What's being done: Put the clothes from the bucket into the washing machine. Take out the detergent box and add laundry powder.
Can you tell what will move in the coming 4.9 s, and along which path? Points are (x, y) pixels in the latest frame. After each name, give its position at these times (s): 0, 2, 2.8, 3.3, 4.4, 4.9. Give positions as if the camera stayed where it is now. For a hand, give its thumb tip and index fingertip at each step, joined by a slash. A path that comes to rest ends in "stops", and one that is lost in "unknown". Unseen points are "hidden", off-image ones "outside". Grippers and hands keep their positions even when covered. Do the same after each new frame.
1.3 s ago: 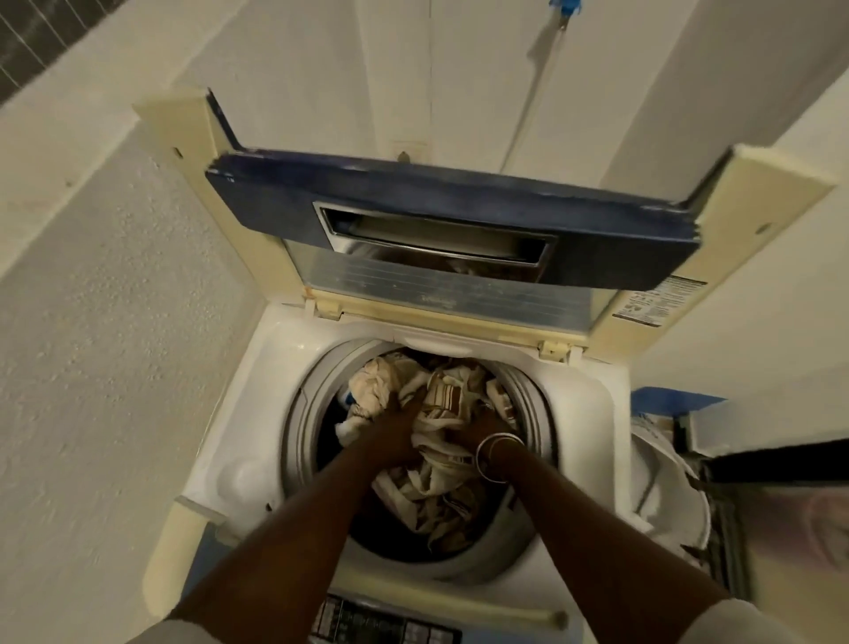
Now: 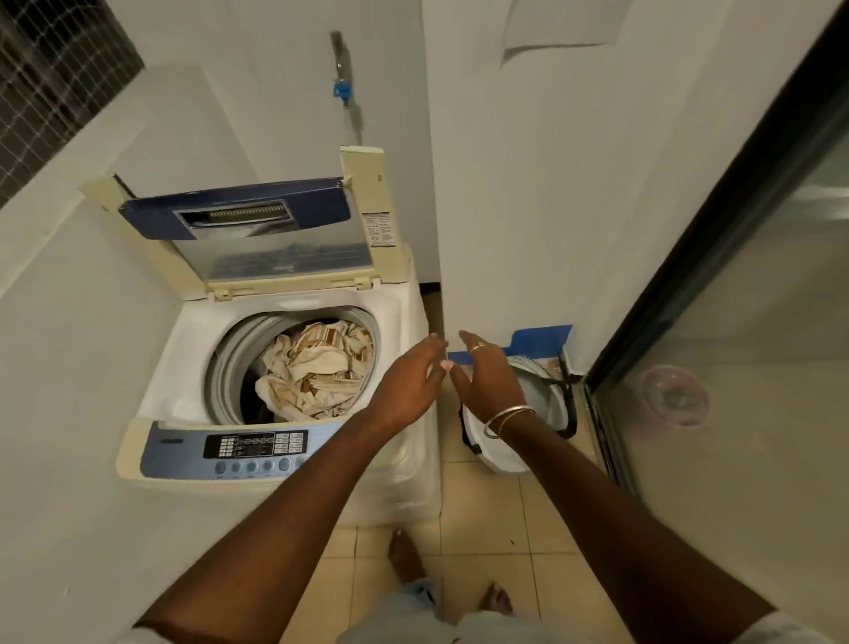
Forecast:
white plastic detergent box: (302, 304) (296, 303) (294, 306) (286, 310) (133, 287) outside
left hand: (451, 364)/(451, 342) (271, 308)/(283, 311) (266, 305)/(278, 314) (254, 311)/(266, 313) (88, 319)/(98, 306) outside
right hand: (453, 365)/(466, 337) (311, 300)/(305, 303) (311, 308)/(304, 315) (305, 313)/(305, 327) (171, 283)/(177, 284) outside

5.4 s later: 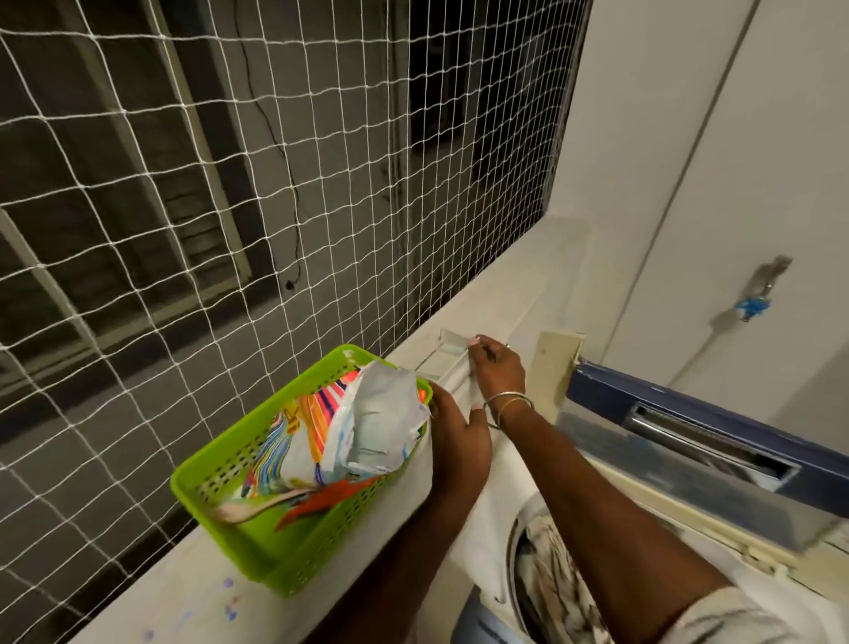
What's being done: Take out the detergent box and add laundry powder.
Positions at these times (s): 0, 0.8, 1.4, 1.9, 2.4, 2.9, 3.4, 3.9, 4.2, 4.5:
small metal spoon: hidden hidden hidden hidden hidden hidden hidden hidden (377, 424) (407, 404)
left hand: (477, 404)/(426, 380) (501, 399)/(469, 365) (408, 354)/(419, 338) (300, 346)/(340, 355) (293, 341)/(333, 355) (304, 343)/(343, 358) (310, 335)/(357, 354) (295, 342)/(348, 358) (303, 331)/(355, 348) (314, 306)/(367, 325)
right hand: (474, 342)/(468, 347) (504, 366)/(500, 357) (414, 433)/(405, 432) (377, 438)/(398, 410) (358, 407)/(368, 411) (368, 397)/(375, 395) (385, 383)/(388, 379) (361, 431)/(357, 439) (399, 401)/(393, 410) (443, 377)/(438, 387)

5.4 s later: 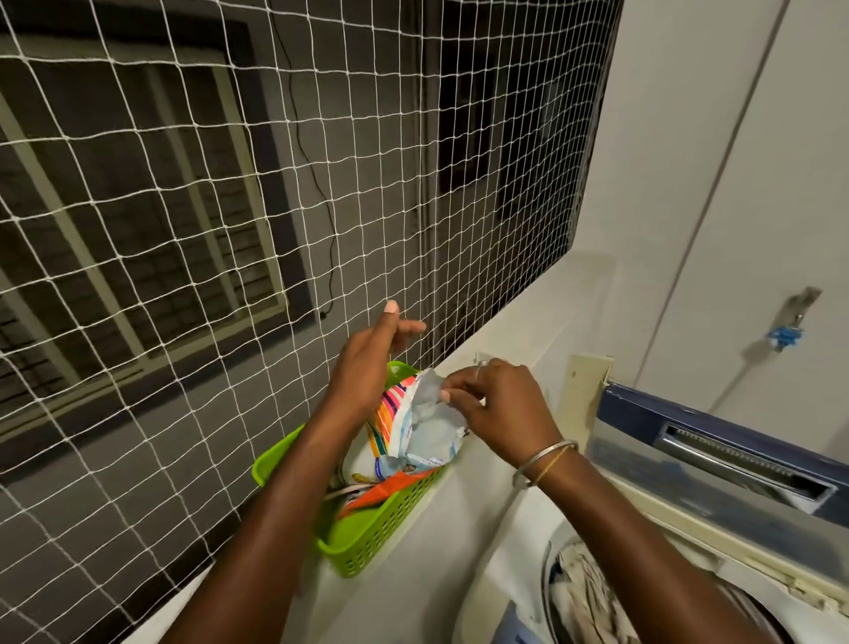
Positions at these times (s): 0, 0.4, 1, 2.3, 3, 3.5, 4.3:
small metal spoon: hidden hidden (440, 405) (495, 360) (496, 365) (511, 345) (435, 418)
left hand: (390, 306)/(429, 330) (383, 311)/(421, 335) (383, 306)/(424, 328) (449, 302)/(457, 331) (438, 307)/(450, 333) (433, 309)/(450, 338) (407, 324)/(437, 364)
right hand: (439, 391)/(436, 393) (405, 412)/(407, 422) (470, 386)/(466, 390) (527, 337)/(523, 347) (522, 343)/(519, 347) (540, 321)/(534, 327) (448, 399)/(446, 411)

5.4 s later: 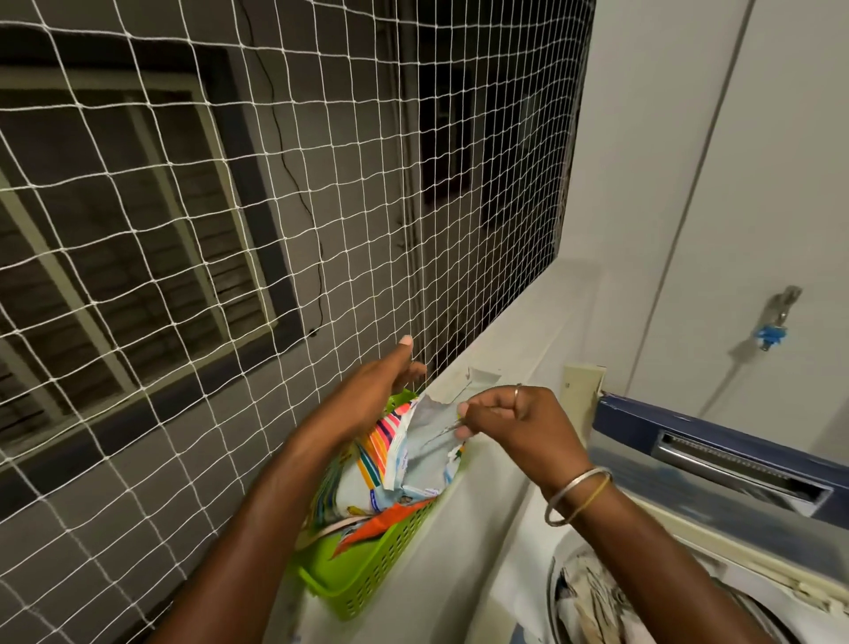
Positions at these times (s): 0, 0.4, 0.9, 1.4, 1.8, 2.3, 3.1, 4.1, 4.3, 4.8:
small metal spoon: (442, 437) (475, 400) (494, 366) (488, 379) (495, 375) (503, 369) (420, 442) hidden hidden hidden
left hand: (411, 336)/(433, 371) (445, 320)/(450, 351) (468, 338)/(458, 367) (467, 353)/(460, 383) (469, 359)/(461, 381) (445, 342)/(452, 372) (398, 364)/(426, 394) (555, 391)/(525, 368) (521, 404)/(472, 387) (502, 403)/(450, 408)
right hand: (466, 407)/(463, 418) (523, 370)/(520, 378) (527, 343)/(523, 354) (511, 357)/(509, 362) (519, 349)/(513, 353) (542, 338)/(536, 346) (425, 421)/(422, 438) (554, 410)/(544, 409) (527, 392)/(520, 390) (502, 369)/(496, 381)

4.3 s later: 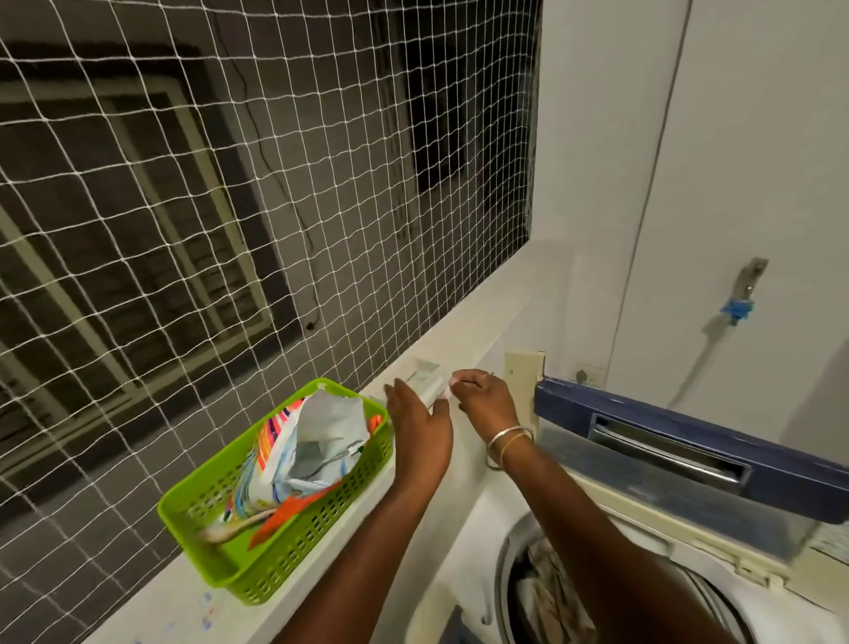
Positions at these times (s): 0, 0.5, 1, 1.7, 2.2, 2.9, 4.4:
white plastic detergent box: (424, 381) (425, 390) (469, 411) (606, 539) (624, 551) (625, 559) (623, 558)
left hand: (438, 393)/(394, 379) (429, 393)/(385, 399) (463, 430)/(424, 403) (585, 541)/(576, 516) (595, 535)/(597, 521) (592, 536)/(592, 526) (593, 523)/(598, 529)
right hand: (452, 381)/(448, 379) (439, 359)/(435, 370) (501, 399)/(498, 399) (661, 570)/(666, 566) (669, 587)/(668, 558) (653, 575)/(662, 560) (657, 568)/(651, 557)

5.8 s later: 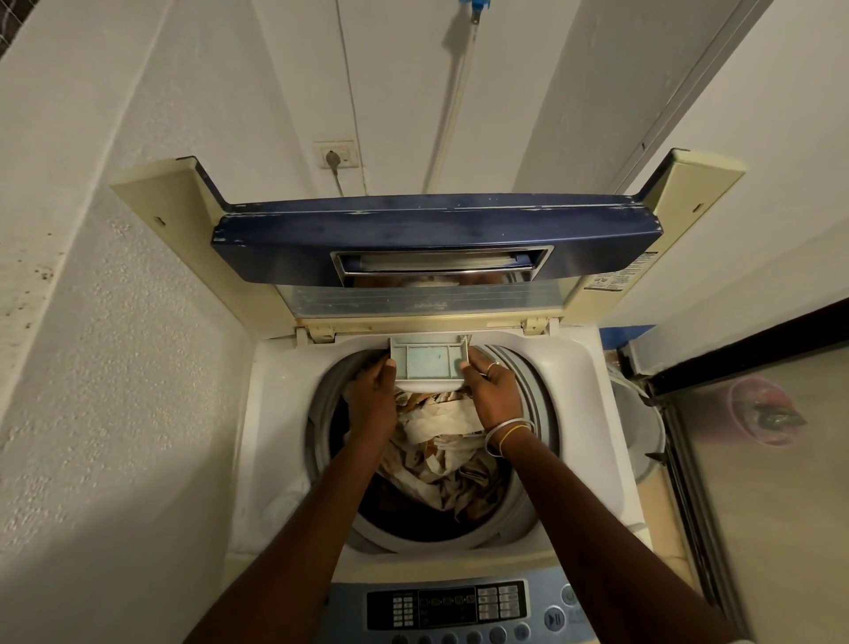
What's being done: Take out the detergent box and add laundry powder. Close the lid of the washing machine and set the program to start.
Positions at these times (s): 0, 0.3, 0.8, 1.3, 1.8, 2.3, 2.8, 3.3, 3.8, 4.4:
cream and brown patterned cloth: (440, 449) (440, 449) (440, 449) (440, 449) (440, 449) (440, 449) (440, 449) (427, 427) (424, 432) (432, 446)
white plastic detergent box: (428, 361) (429, 361) (429, 355) (428, 350) (428, 346) stops
left hand: (390, 362)/(392, 357) (389, 358)/(397, 358) (390, 345)/(401, 353) (393, 350)/(392, 348) (394, 348)/(408, 360) (393, 354)/(403, 349) (391, 363)/(403, 357) (414, 438)/(404, 396) (414, 445)/(388, 397) (431, 476)/(402, 417)
right hand: (461, 365)/(462, 350) (465, 354)/(456, 358) (465, 347)/(456, 347) (458, 353)/(470, 350) (459, 344)/(453, 345) (451, 341)/(444, 334) (459, 357)/(453, 357) (426, 433)/(453, 381) (416, 440)/(450, 382) (436, 474)/(469, 400)

